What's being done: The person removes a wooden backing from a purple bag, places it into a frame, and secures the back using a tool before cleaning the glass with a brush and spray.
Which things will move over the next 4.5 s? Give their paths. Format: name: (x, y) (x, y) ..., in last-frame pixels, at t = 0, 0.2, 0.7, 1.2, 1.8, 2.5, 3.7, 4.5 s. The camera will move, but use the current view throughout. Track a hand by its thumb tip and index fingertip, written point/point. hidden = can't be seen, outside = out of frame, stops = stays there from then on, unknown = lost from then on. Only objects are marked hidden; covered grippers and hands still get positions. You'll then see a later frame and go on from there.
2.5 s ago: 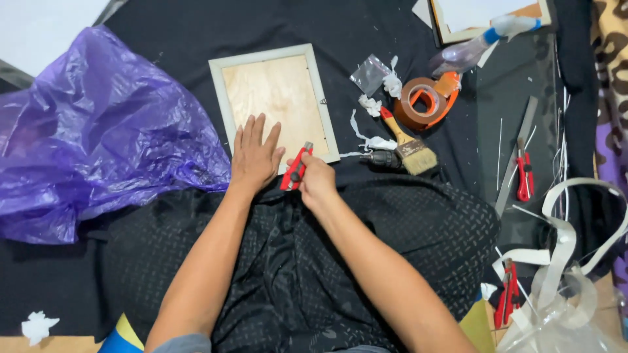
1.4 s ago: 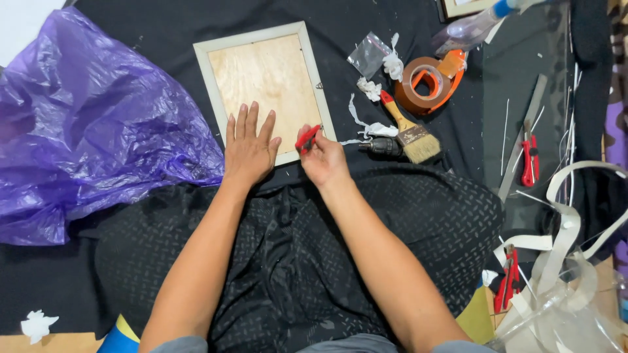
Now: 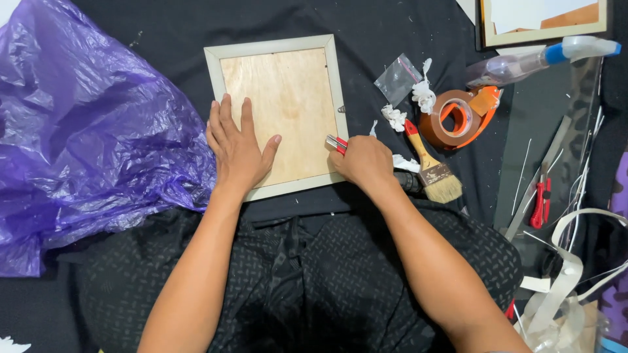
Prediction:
cream picture frame with glass: (280, 118) (280, 118) (280, 118) (280, 118) (280, 118) (285, 119) (291, 117) (294, 109)
wooden backing board: (280, 117) (280, 117) (280, 117) (280, 117) (280, 117) (285, 119) (292, 117) (276, 119)
red utility knife: (345, 149) (345, 148) (357, 134) (293, 82) (310, 77) (372, 123) (377, 130) (377, 130)
left hand: (280, 138)/(248, 104) (280, 138)/(248, 103) (294, 147)/(264, 104) (298, 149)/(270, 106) (298, 148)/(268, 106) (234, 116)/(225, 123) (243, 106)/(250, 117) (250, 107)/(260, 120)
right hand: (338, 157)/(351, 161) (338, 155)/(349, 161) (331, 129)/(340, 132) (311, 68)/(302, 70) (325, 70)/(317, 67) (333, 129)/(344, 119) (272, 164)/(311, 115) (245, 168)/(279, 122)

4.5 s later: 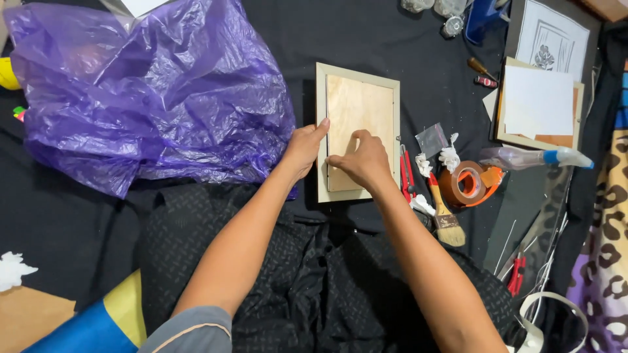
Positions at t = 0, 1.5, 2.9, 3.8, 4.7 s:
cream picture frame with glass: (358, 133) (342, 124) stops
wooden backing board: (360, 133) (444, 104) (442, 110) stops
white paper sheet: hidden (344, 126) (339, 122) (355, 95) (535, 102)
left hand: (327, 121)/(328, 133) (322, 119)/(304, 90) (316, 109)/(312, 108) (319, 100)/(318, 98) (311, 143)/(292, 147)
right hand: (327, 161)/(357, 137) (456, 135)/(464, 130) (378, 155)/(379, 150) (390, 132)/(391, 129) (527, 127)/(528, 127)

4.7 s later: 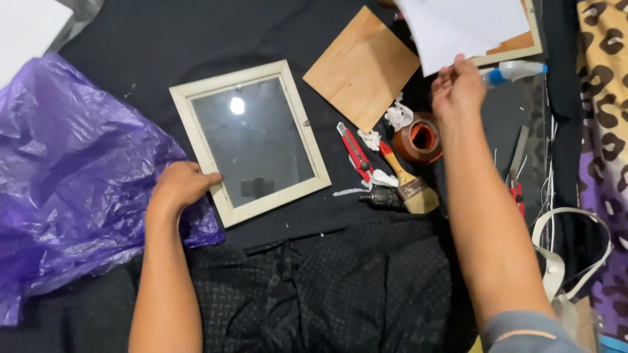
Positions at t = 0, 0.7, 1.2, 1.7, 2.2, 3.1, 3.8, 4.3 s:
cream picture frame with glass: (250, 141) (250, 141) (250, 141) (245, 144) (239, 149) (233, 148) (244, 141) (245, 138)
white paper sheet: (461, 22) (455, 10) stops
paintbrush with red-tipped handle: (408, 181) (408, 181) (402, 182) (355, 161) (330, 193) (190, 130) (200, 155) (202, 152)
left hand: (220, 177)/(198, 190) (215, 180)/(199, 192) (206, 167)/(188, 163) (243, 210)/(237, 211) (240, 200)/(249, 205) (227, 191)/(244, 201) (233, 187)/(256, 200) (236, 186)/(257, 197)
right hand: (456, 58)/(457, 57) (448, 55)/(442, 51) (378, 164)/(389, 154) (352, 161)/(352, 158) (304, 186)/(310, 187) (182, 132)/(186, 136) (182, 167)/(186, 163) (188, 162)/(199, 165)

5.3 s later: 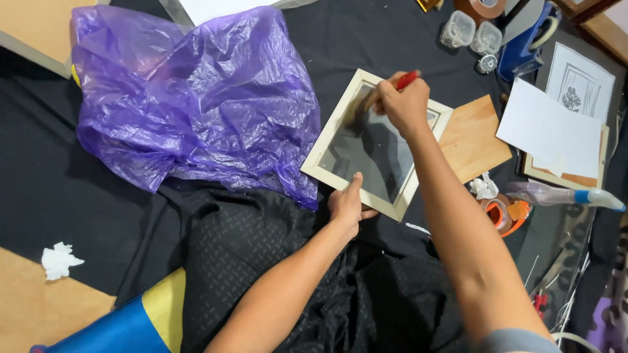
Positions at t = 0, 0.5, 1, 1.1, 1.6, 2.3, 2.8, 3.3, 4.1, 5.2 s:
cream picture frame with glass: (378, 144) (379, 148) (378, 143) (377, 144) (378, 142) (378, 142) (377, 145) (377, 143) (376, 149) (417, 164)
paintbrush with red-tipped handle: (387, 92) (387, 88) (390, 75) (383, 80) (364, 103) (375, 95) (347, 138) (374, 118) (467, 196) (440, 231)
left hand: (359, 173)/(358, 190) (360, 174)/(367, 186) (358, 173)/(366, 188) (359, 173)/(366, 189) (359, 171)/(360, 189) (359, 171)/(362, 188) (357, 171)/(359, 190) (359, 173)/(360, 191) (364, 176)/(360, 190) (343, 170)/(343, 180)
right hand: (380, 88)/(377, 93) (393, 78)/(389, 85) (390, 74)/(387, 79) (388, 74)/(384, 79) (365, 94)/(364, 102) (375, 87)/(371, 92) (348, 124)/(348, 134) (363, 120)/(365, 123) (484, 190)/(476, 191) (449, 204)/(434, 189)

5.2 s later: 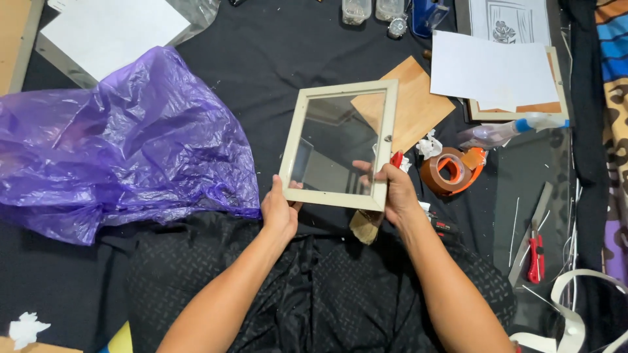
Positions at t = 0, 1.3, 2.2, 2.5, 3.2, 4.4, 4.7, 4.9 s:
cream picture frame with glass: (339, 145) (334, 149) (321, 150) (312, 142) (294, 130) (299, 139) (288, 133) (280, 126)
paintbrush with red-tipped handle: (376, 204) (393, 204) (371, 211) (369, 152) (315, 110) (321, 126) (318, 111) (309, 118)
left hand: (275, 173)/(284, 181) (288, 170)/(286, 171) (313, 192)/(334, 167) (302, 190)/(313, 161) (288, 184)/(285, 155) (294, 195)/(292, 151) (282, 194)/(284, 146) (282, 195)/(272, 140)
right hand: (374, 175)/(361, 165) (371, 167)/(374, 167) (375, 160)/(355, 164) (394, 134)/(374, 143) (323, 110)/(322, 111) (334, 117)/(331, 119) (331, 111)/(329, 111) (324, 110)/(322, 111)

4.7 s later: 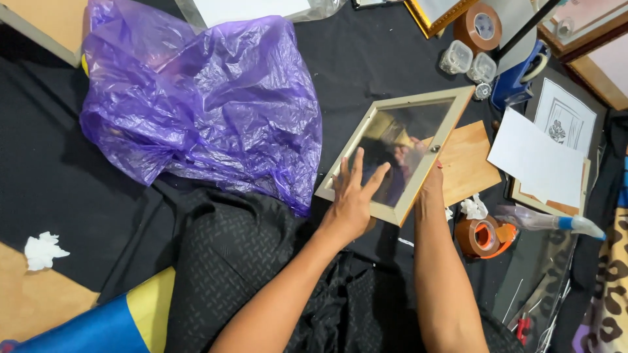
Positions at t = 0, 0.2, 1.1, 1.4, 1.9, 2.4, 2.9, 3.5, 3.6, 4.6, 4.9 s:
cream picture frame with glass: (394, 155) (391, 146) (386, 142) (386, 147) (387, 157) (386, 160) (388, 157) (389, 172) (390, 174) (378, 171) (392, 172)
paintbrush with red-tipped handle: (398, 137) (390, 141) (389, 142) (387, 145) (378, 192) (376, 178) (382, 148) (436, 204) (446, 197) (465, 193) (465, 193)
left hand: (362, 207)/(387, 165) (361, 209)/(379, 156) (362, 212)/(378, 155) (363, 218)/(379, 158) (362, 216)/(385, 165) (362, 216)/(386, 165) (361, 215)/(387, 164) (363, 221)/(391, 183) (362, 228)/(392, 187) (346, 165)/(331, 161) (364, 174)/(353, 167)
right hand: (413, 143)/(407, 141) (411, 140)/(405, 139) (406, 134)/(402, 134) (396, 149)/(392, 147) (378, 198)/(370, 194) (391, 176)/(383, 173) (400, 153)/(400, 148) (453, 204)/(445, 200) (463, 201)/(456, 198) (413, 196)/(404, 193) (414, 200)/(415, 194)

